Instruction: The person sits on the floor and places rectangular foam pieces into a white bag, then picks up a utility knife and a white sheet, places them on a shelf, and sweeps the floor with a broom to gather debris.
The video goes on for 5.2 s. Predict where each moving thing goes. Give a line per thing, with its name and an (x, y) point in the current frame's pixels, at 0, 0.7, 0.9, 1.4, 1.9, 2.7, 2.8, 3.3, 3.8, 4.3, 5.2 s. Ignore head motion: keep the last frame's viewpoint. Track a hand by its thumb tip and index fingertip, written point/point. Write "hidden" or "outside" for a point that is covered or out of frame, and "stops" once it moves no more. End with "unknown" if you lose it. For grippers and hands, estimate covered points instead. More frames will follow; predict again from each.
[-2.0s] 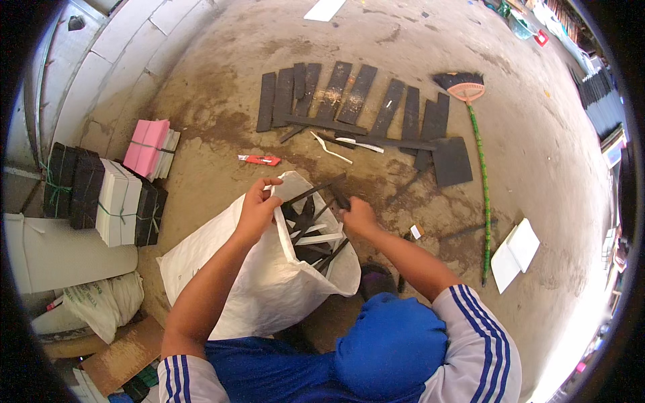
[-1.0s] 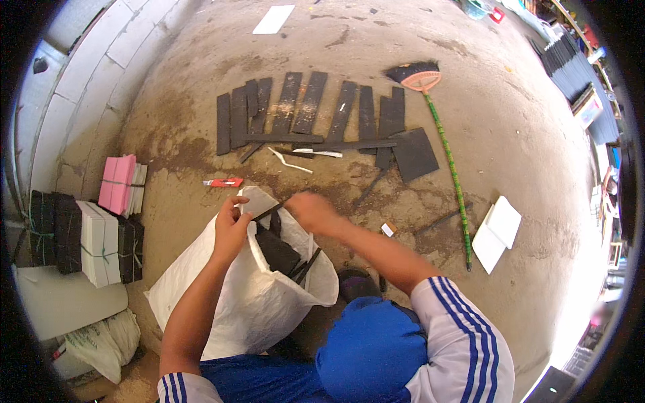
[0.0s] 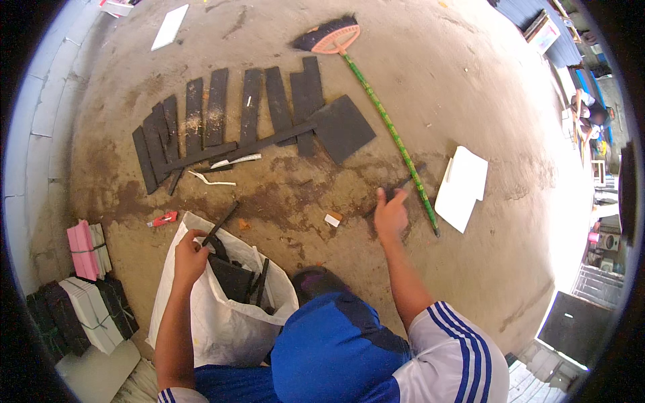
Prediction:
white woven sack: (224, 302) (220, 299) (221, 295) (214, 301) (205, 303) (191, 324) (188, 329) (201, 312) (198, 306) (198, 310) (188, 309)
square black foam piece: (343, 128) (343, 128) (342, 126) (333, 135) (274, 145) hidden hidden hidden hidden hidden hidden
thin black foam offcuts: (395, 191) (356, 196) (359, 129) (348, 102) (268, 118) hidden hidden hidden hidden hidden hidden
black foam slat: (312, 83) (312, 83) (312, 83) (312, 83) (312, 83) (312, 83) (312, 83) (312, 83) (311, 100) (288, 100) (251, 77)
black foam slat: (301, 109) (301, 109) (301, 109) (301, 109) (301, 109) (301, 109) (301, 109) (301, 109) (301, 109) (289, 123) hidden
black foam slat: (279, 103) (279, 103) (279, 103) (279, 103) (279, 103) (279, 103) (279, 103) (279, 103) (279, 103) (279, 103) (254, 86)
left hand: (203, 251)/(204, 238) (200, 256)/(200, 243) (204, 251)/(205, 240) (202, 258)/(204, 247) (193, 252)/(191, 245) (179, 259)/(164, 252) (180, 267)/(167, 259) (177, 251)/(166, 246) (186, 250)/(176, 243) stops
right hand: (379, 196)/(394, 197) (358, 171)/(358, 174) (347, 141)/(362, 132) (342, 132)/(366, 123) (288, 140)/(295, 115) (218, 296)/(209, 288) (206, 314)/(199, 306) (264, 131)/(281, 114) (313, 127)/(338, 110) (288, 130)/(306, 125) (249, 112)/(265, 105)

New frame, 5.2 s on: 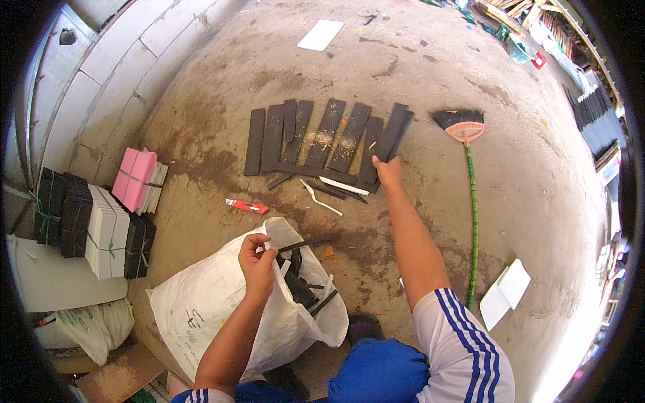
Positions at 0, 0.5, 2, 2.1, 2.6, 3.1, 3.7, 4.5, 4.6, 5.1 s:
white woven sack: (244, 304) (241, 304) (235, 317) (234, 316) (225, 305) (220, 299) (213, 295) (214, 297) (210, 301) (206, 302)
flat white foam strip: (344, 185) (344, 185) (293, 257) (290, 274) hidden hidden hidden hidden hidden hidden
black foam slat: (393, 132) (359, 129) hidden hidden hidden hidden hidden hidden hidden hidden
black foam slat with white fleck: (370, 151) (355, 136) hidden hidden hidden hidden hidden hidden hidden hidden
dusty black foam slat: (350, 137) (350, 137) (350, 137) (350, 137) (350, 137) (342, 127) (318, 119) (276, 125) (269, 131) (249, 135)
dusty black foam slat: (326, 134) (326, 134) (326, 134) (326, 134) (326, 134) (326, 134) (312, 129) hidden hidden hidden
black foam slat: (299, 132) (299, 132) (299, 132) (299, 132) (299, 132) (299, 132) (299, 132) (267, 131) hidden hidden
black foam slat: (255, 142) (255, 142) (255, 142) (255, 142) (255, 142) (255, 142) (255, 142) (255, 142) (246, 149) (233, 151)
left hand: (275, 250)/(268, 240) (272, 252)/(264, 242) (265, 254)/(260, 247) (258, 255)/(254, 246) (255, 253)/(247, 247) (261, 250)/(253, 243) (264, 249)/(257, 243) (261, 262)/(252, 256) (257, 265)/(248, 260) (252, 265)/(245, 261)
right hand: (372, 158)/(385, 158) (355, 165)/(372, 149) (268, 273)/(262, 259) (239, 281)/(233, 269) (319, 159)/(335, 154) (333, 145)/(345, 149) (306, 138)/(327, 137) (264, 144)/(286, 139) (257, 158)/(286, 149) (239, 167)/(263, 155)

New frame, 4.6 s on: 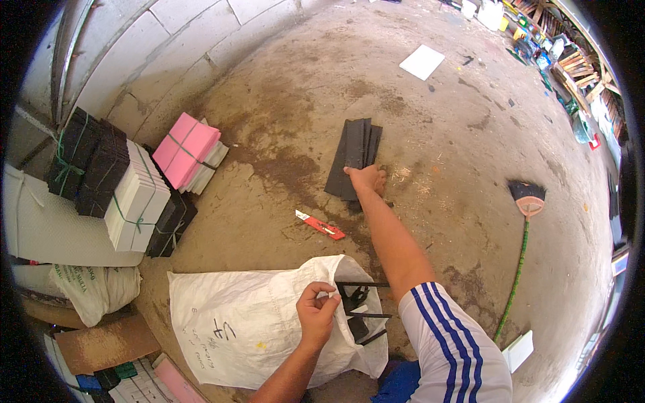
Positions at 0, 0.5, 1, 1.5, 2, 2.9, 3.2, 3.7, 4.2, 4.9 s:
white woven sack: (274, 324) (270, 325) (277, 326) (285, 346) (289, 354) (293, 337) (293, 333) (286, 332) (267, 326) (280, 339)
bent white foam strip: (401, 242) (401, 242) (401, 242) (401, 242) (401, 242) (401, 242) (389, 232) (407, 219) (335, 182) (380, 271)
dusty black foam slat: (369, 148) (348, 145) (362, 182) (391, 306) (394, 315) hidden hidden hidden hidden hidden
black foam slat: (341, 159) (326, 157) hidden hidden hidden hidden hidden hidden hidden hidden
short black foam piece: hidden hidden (327, 165) (327, 167) (327, 167) (327, 167) (327, 167) (327, 167) (319, 158) (373, 258)
small black foam stick: (355, 208) (355, 208) (355, 208) (355, 208) (355, 208) (355, 208) (355, 208) (365, 208) (320, 183) hidden
left hand: (340, 298)/(331, 291) (336, 299)/(329, 293) (346, 289)/(342, 286) (330, 272)/(329, 276) (312, 272)/(311, 276) (319, 269)/(320, 272) (317, 267)/(317, 271) (291, 268)/(295, 271) (295, 285)/(297, 287) (311, 266)/(309, 265)
right hand: (346, 171)/(376, 171) (324, 175)/(352, 169) (371, 213)/(371, 183) (411, 327)/(389, 293) (429, 327)/(411, 298) (361, 263)/(368, 250) (383, 235)/(393, 229) (373, 209)/(374, 203) (330, 182)/(330, 175) (392, 274)/(392, 265)

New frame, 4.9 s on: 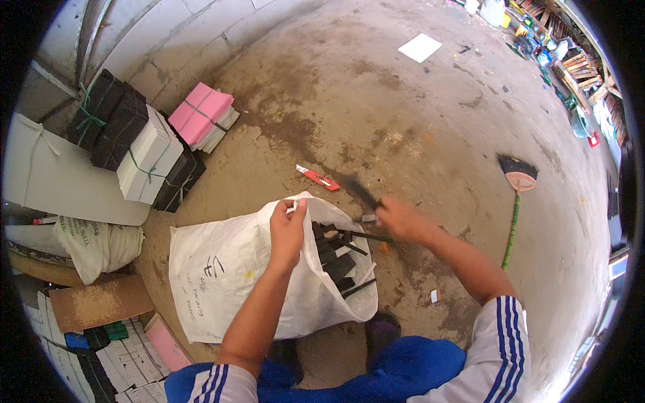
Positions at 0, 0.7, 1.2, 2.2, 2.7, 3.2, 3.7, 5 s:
white woven sack: (270, 272) (272, 280) (272, 272) (207, 197) (159, 275) (160, 290) (107, 260) (98, 229)
left hand: (303, 198)/(302, 201) (324, 227)/(313, 221) (332, 219)/(323, 219) (43, 130)/(60, 120) (38, 290)/(46, 288) (63, 317)/(53, 301) (48, 279)/(57, 290) (174, 255)/(186, 266)
right hand: (380, 225)/(381, 217) (350, 262)/(351, 254) (367, 279)/(383, 276) (246, 131)/(269, 137) (99, 208)/(117, 222) (135, 311)/(143, 302) (39, 191)/(42, 189) (278, 246)/(293, 238)

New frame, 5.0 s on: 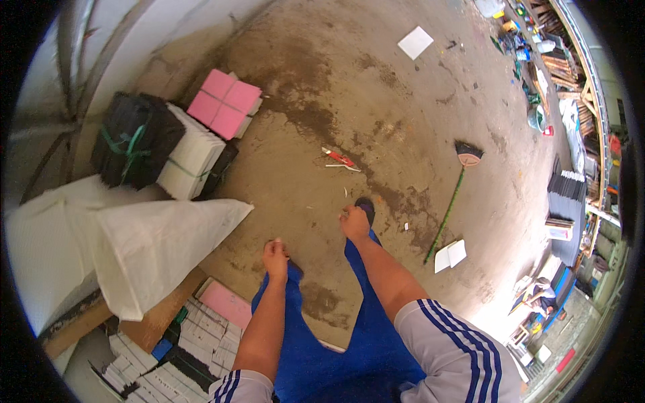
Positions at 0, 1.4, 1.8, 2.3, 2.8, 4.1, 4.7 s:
red utility knife: (340, 157) (286, 200) (181, 312) (146, 317) (320, 289) (450, 244) (438, 245)
thin white foam scrap: (343, 166) (336, 183) (177, 242) (126, 256) hidden hidden hidden
left hand: (276, 239)/(279, 241) (291, 206)/(286, 206) (182, 297)/(182, 297) (147, 300)/(154, 302) (327, 286)/(321, 297) (447, 246)/(445, 239) (433, 248)/(430, 239)
right hand: (341, 217)/(346, 210) (339, 194)/(340, 193) (192, 263)/(186, 254) (133, 277)/(132, 268) (348, 263)/(349, 262) (447, 260)/(452, 263) (433, 260)/(434, 265)

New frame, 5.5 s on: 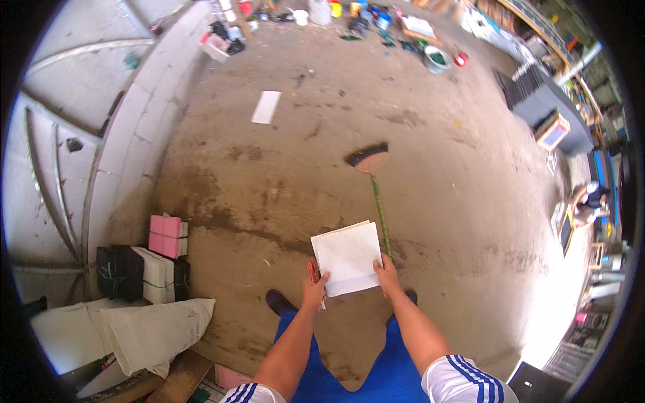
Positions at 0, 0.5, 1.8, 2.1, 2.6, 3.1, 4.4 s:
red utility knife: (313, 274) (189, 299) (120, 304) (130, 289) (171, 212) (196, 127) (242, 82)
white foam sheets: (348, 258) (170, 272) (97, 270) (98, 268) (98, 268) (98, 268) hidden
left hand: (327, 271)/(324, 276) (195, 291)/(194, 289) (114, 294)/(120, 294) (127, 284)/(132, 284) (167, 213)/(167, 211) (194, 119)/(199, 126) (242, 78)/(243, 82)
right hand: (372, 261)/(374, 255) (217, 265)/(223, 257) (118, 265)/(119, 257) (131, 267)/(134, 261) (175, 213)/(175, 210) (197, 130)/(198, 139) (241, 84)/(237, 87)

